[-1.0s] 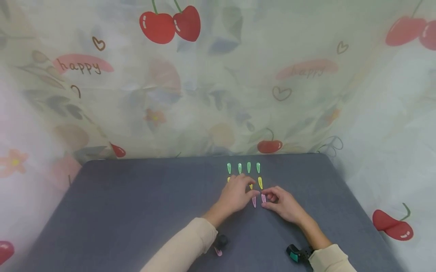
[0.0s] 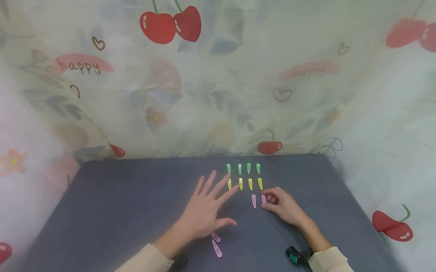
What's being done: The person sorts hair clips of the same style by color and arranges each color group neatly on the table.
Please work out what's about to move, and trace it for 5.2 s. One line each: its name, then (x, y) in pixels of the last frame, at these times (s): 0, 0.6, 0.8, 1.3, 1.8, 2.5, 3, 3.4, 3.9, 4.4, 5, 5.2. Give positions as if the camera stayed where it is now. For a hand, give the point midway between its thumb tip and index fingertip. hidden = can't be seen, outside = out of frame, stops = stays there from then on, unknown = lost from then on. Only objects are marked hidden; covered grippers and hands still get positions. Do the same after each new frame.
pink hair clip: (215, 236) (215, 236) (215, 236) (216, 236) (216, 233) (220, 205) (232, 201) (237, 200) (241, 199) stops

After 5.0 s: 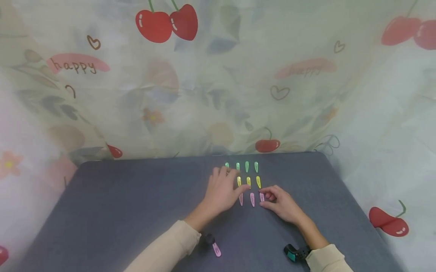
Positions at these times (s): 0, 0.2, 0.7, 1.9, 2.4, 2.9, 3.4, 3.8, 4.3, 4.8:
pink hair clip: (216, 249) (216, 249) (216, 249) (216, 249) (215, 247) (216, 249) (222, 243) (221, 221) (224, 203) (227, 202)
left hand: (243, 177) (246, 175) (249, 191) (222, 227) (219, 235) (216, 239) (220, 239) (221, 222) (226, 199) (229, 195)

